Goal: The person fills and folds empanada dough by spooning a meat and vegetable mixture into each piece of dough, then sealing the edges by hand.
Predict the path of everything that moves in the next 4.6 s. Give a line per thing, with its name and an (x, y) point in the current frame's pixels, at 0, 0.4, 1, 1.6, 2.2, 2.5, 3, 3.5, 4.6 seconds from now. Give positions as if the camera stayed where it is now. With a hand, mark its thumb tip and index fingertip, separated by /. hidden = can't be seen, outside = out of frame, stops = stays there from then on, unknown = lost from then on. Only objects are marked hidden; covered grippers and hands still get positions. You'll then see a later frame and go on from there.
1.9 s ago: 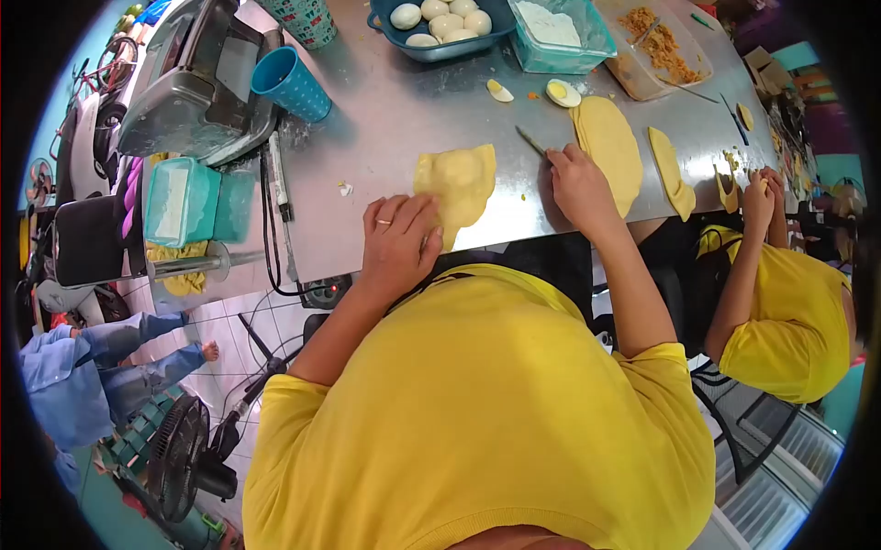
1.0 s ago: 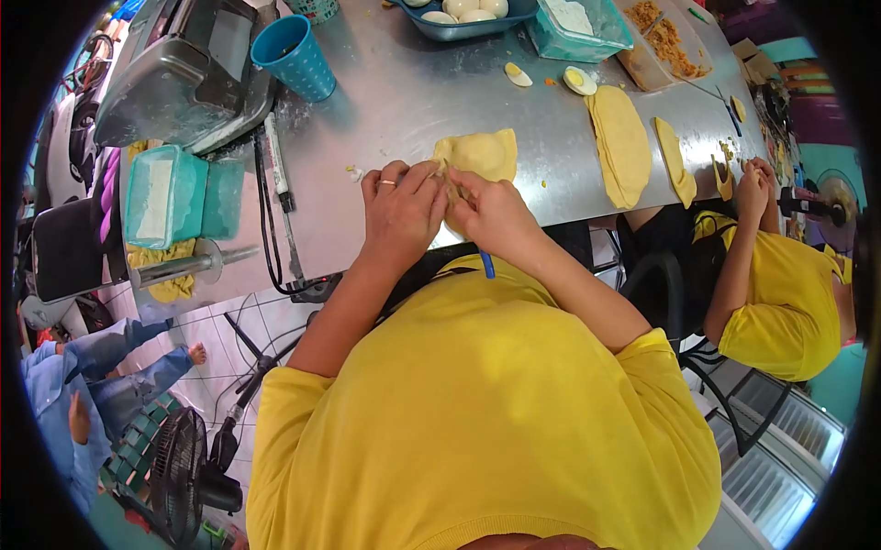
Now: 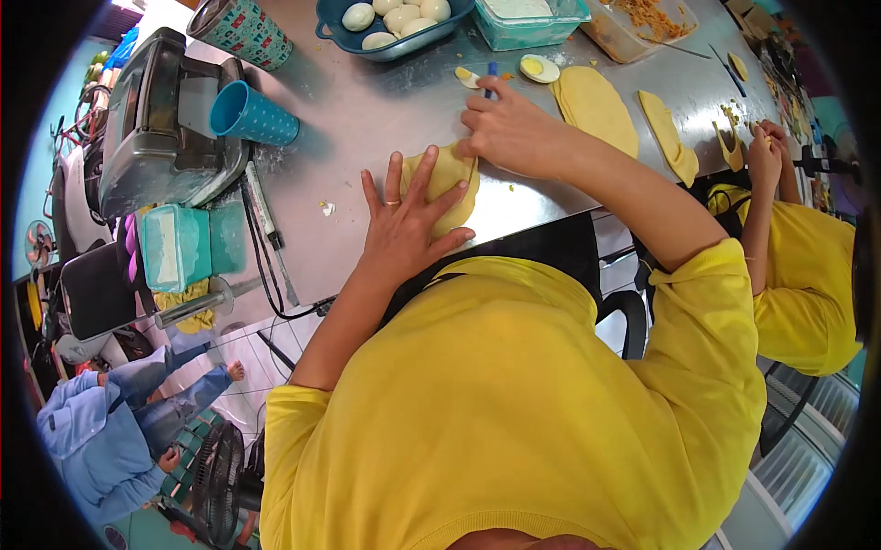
blue-handled knife: (486, 117) (450, 77) (508, 136) stops
folded filled empanada: (443, 186) (443, 186) (433, 190) (437, 190) (436, 202) (444, 211) (552, 102) (693, 84) (763, 122)
dough trimmings: hidden hidden hidden hidden hidden hidden (473, 192) (469, 183) (440, 197)
left hand: (468, 237)/(463, 190) (467, 234)/(463, 190) (388, 192)/(350, 149) (401, 191)/(371, 146) (391, 190)/(365, 149) (391, 189)/(367, 149) (454, 232)/(456, 207) (451, 219)/(449, 214) (446, 214)/(444, 185)
right hand: (486, 146)/(474, 153) (466, 103)/(464, 109) (478, 177)/(465, 153) (472, 171)/(465, 159) (421, 183)/(435, 162) (444, 217)/(436, 180) (567, 103)/(547, 82) (708, 81)/(704, 81) (445, 204)/(422, 173)

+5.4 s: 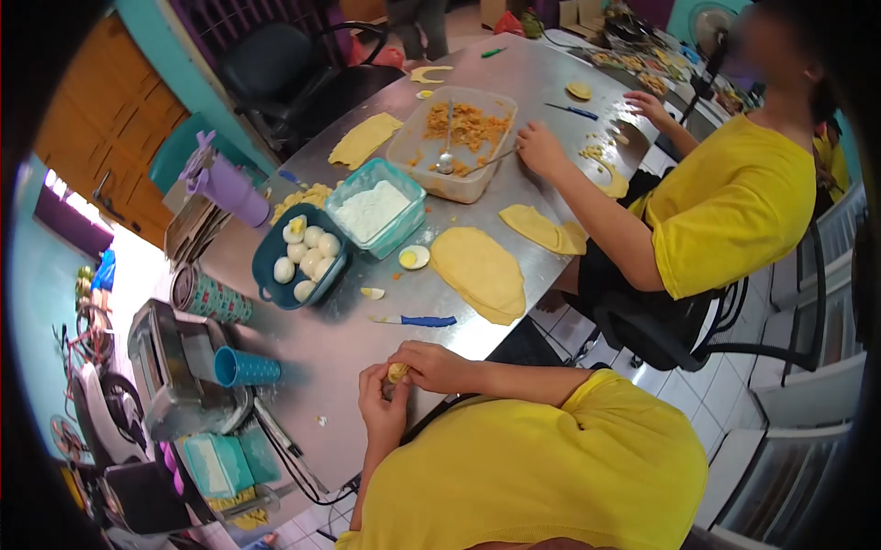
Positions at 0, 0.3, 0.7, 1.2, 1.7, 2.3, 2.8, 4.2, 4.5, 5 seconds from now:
left hand: (403, 378)/(391, 363) (385, 375)/(382, 367) (393, 371)/(389, 362) (389, 380)/(386, 371) (523, 315)/(519, 310) (822, 389)/(833, 372) (817, 313)/(821, 282) (821, 347)/(820, 337) (830, 330)/(830, 324) unknown
right hand: (407, 371)/(396, 365) (405, 375)/(390, 368) (400, 366)/(396, 361) (466, 371)/(448, 356) (658, 436)/(653, 436) (661, 520)/(658, 522) (680, 518)/(672, 520) unknown

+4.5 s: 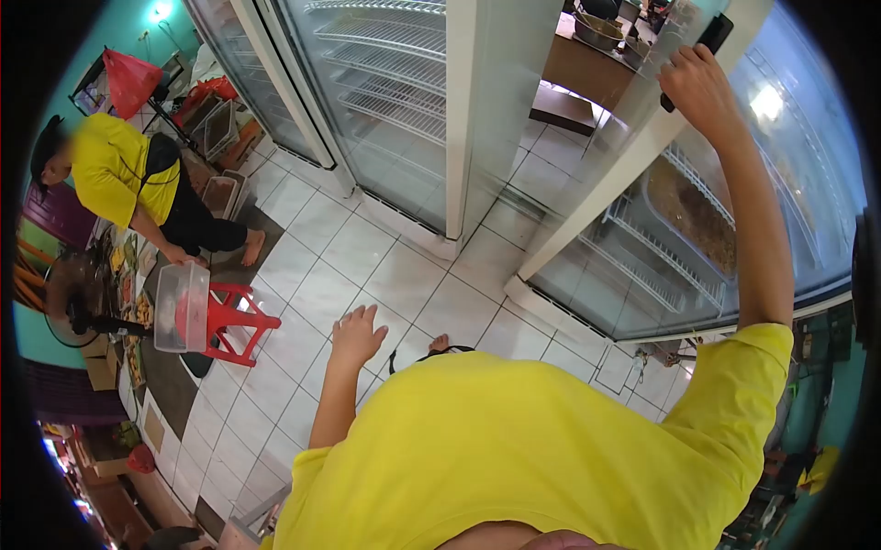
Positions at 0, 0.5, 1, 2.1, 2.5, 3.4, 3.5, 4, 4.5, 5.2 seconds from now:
glass refrigerator door: (702, 199) (739, 340) (749, 443) (731, 453) (784, 424) (795, 314) (728, 548) stops
clear tub of diced carrot and potato filling: (723, 170) (723, 170) (710, 159) (646, 256) (649, 281) (677, 403) (686, 410) (637, 475) (519, 493) outside
cream serving spoon with pink handle: hidden (717, 126) (752, 174) (747, 281) (806, 363) (696, 380) (711, 391) (703, 469) (577, 530) outside
left hand: (384, 330)/(372, 307) (545, 238)/(556, 217) (748, 232)/(753, 201) (602, 360)/(587, 267) (663, 478)/(635, 465) (706, 431)/(681, 460) (716, 439)/(692, 467) (674, 540)/(663, 528) outside/(521, 548) outside
right hand: (667, 80)/(677, 81) (689, 364)/(710, 357) (642, 520)/outside (646, 491)/(659, 502) (737, 456)/(757, 465) (721, 294)/(717, 269) (709, 336)/(679, 324) (688, 448)/(664, 433) (595, 491)/(576, 472) outside

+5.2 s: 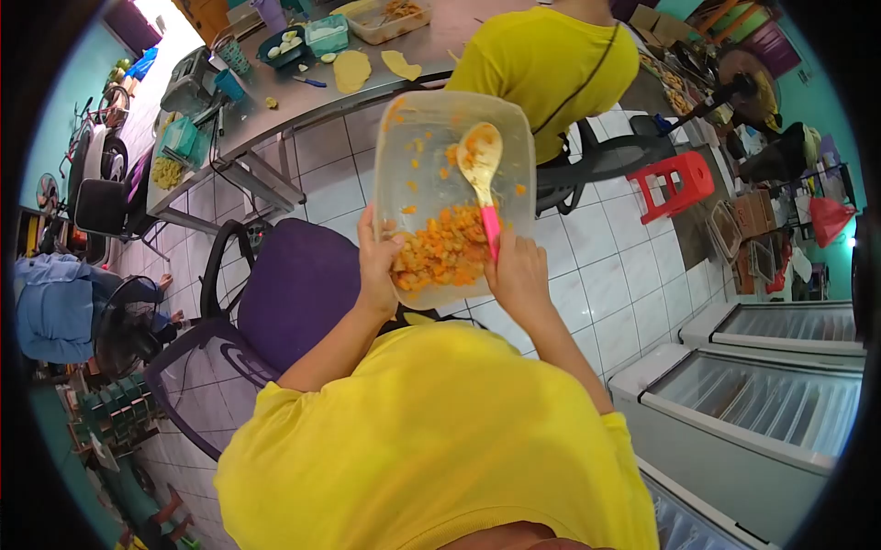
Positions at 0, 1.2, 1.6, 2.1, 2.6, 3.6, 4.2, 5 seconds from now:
clear tub of diced carrot and potato filling: (454, 195) (350, 46) (305, 15) (280, 29) (292, 10) outside outside outside
cream serving spoon with pink handle: (485, 197) (394, 40) outside (396, 11) (394, 18) (442, 8) outside (357, 8)
clear tub of brownish-orange filling: (388, 16) (388, 16) (388, 16) (388, 16) (388, 16) outside outside outside
long metal spoon: hidden (395, 18) (395, 18) (395, 18) (395, 18) (438, 1) outside outside
metal utensil with dull handle: hidden hidden (377, 17) (377, 17) (377, 17) (414, 15) outside (335, 5)
left hand: (400, 242)/(385, 204) (315, 82)/(314, 85) (277, 43)/(280, 47) (250, 53)/(252, 63) (264, 29)/(264, 41) outside/(349, 4) (354, 0)/(373, 14) (316, 8)/(311, 7)
right hand: (496, 255)/(504, 242) (420, 65)/(421, 54) (388, 7)/(382, 13) (397, 19)/(395, 22) (406, 14)/(406, 26) (447, 15)/(458, 19) outside/(457, 2) outside

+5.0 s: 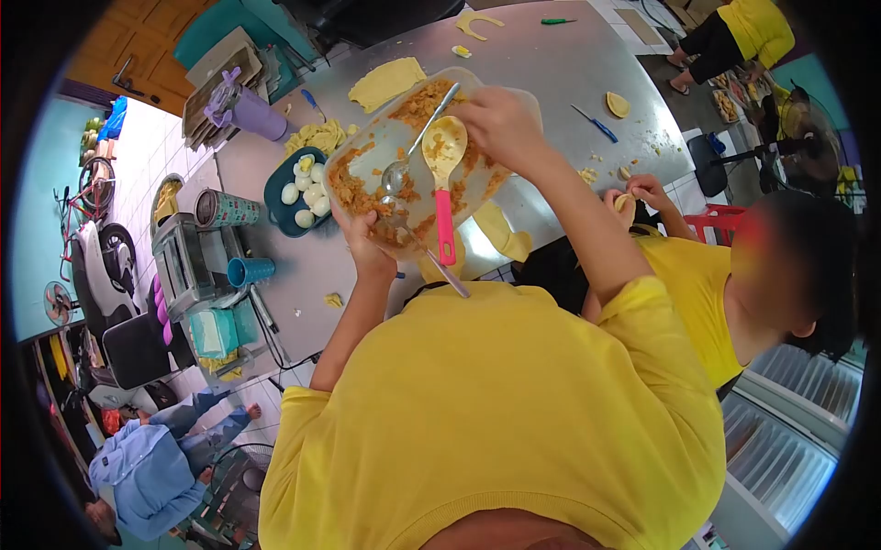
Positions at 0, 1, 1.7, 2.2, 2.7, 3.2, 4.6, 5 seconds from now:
cream serving spoon with pink handle: (443, 188) (455, 164) (465, 141) (437, 157) (446, 177) (469, 210) (422, 157) (441, 153)
clear tub of brownish-orange filling: (417, 165) (421, 156) (398, 185) (368, 202) (366, 213) (396, 208) (365, 205) (375, 197)
long metal spoon: (418, 140) (412, 211) (464, 152) (492, 122) (491, 131) (502, 146) hidden hidden
metal utensil with dull handle: (432, 258) hidden hidden hidden hidden (500, 158) hidden hidden
left hand: (370, 214)/(348, 185) (380, 197)/(343, 190) (346, 223)/(334, 207) (320, 263)/(324, 236) (315, 270)/(330, 242) (324, 254)/(334, 226) (323, 265)/(310, 248) (329, 252)/(320, 235)
right hand: (466, 121)/(458, 112) (438, 229)/(442, 218) (477, 134)/(479, 132) (502, 138)/(503, 146) (499, 138)/(487, 135) (511, 198)/(498, 192) (503, 139)/(507, 132) (425, 211)/(424, 192)

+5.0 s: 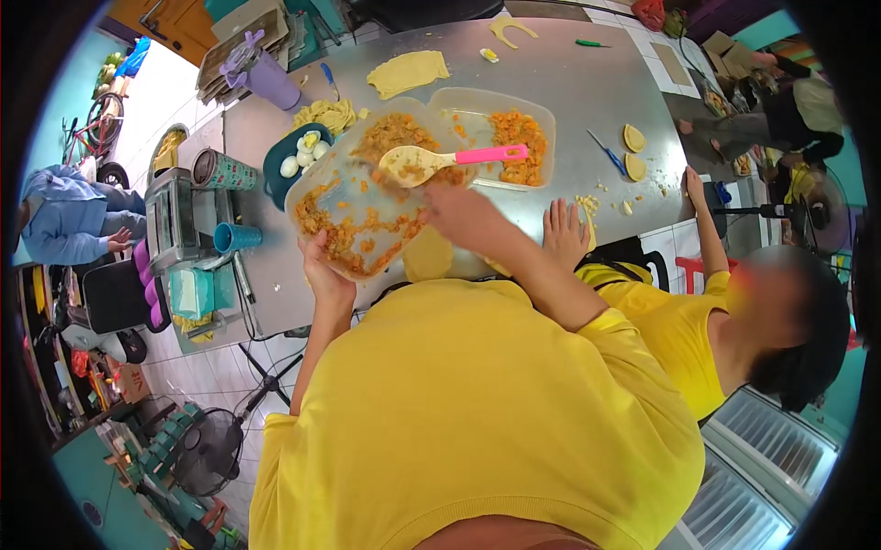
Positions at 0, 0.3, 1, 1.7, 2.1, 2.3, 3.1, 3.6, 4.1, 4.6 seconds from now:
clear tub of diced carrot and potato filling: (494, 137) (494, 137) (496, 145) (562, 118) (632, 97) (621, 94) (467, 142) (373, 218) (338, 225) (381, 170)
cream serving spoon with pink handle: (453, 159) (444, 154) (466, 140) (494, 126) (567, 145) (583, 151) (591, 160) (591, 160) (556, 125) (433, 166)
clear tub of brownish-orange filling: (377, 188) (371, 192) (379, 176) (393, 154) (487, 137) (525, 140) (516, 143) stops
long metal spoon: hidden (409, 185) (428, 159) (449, 144) (517, 143) (542, 147) (529, 153) (518, 158) stops
left hand: (321, 237)/(315, 216) (312, 245)/(316, 225) (304, 227)/(307, 207) (312, 199)/(308, 176) (424, 140)/(405, 120) (474, 128)/(444, 118) (365, 112)/(393, 123) (298, 263)/(306, 239) (276, 285)/(279, 266) (307, 208)/(287, 182)
right hand: (425, 213)/(428, 194) (532, 118)/(537, 114) (559, 149)/(548, 146) (616, 163)/(607, 149) (680, 169)/(669, 145) (681, 167)/(668, 143) (564, 145)/(548, 127) (490, 139)/(490, 134) (558, 147)/(560, 144) (460, 166)/(448, 134)

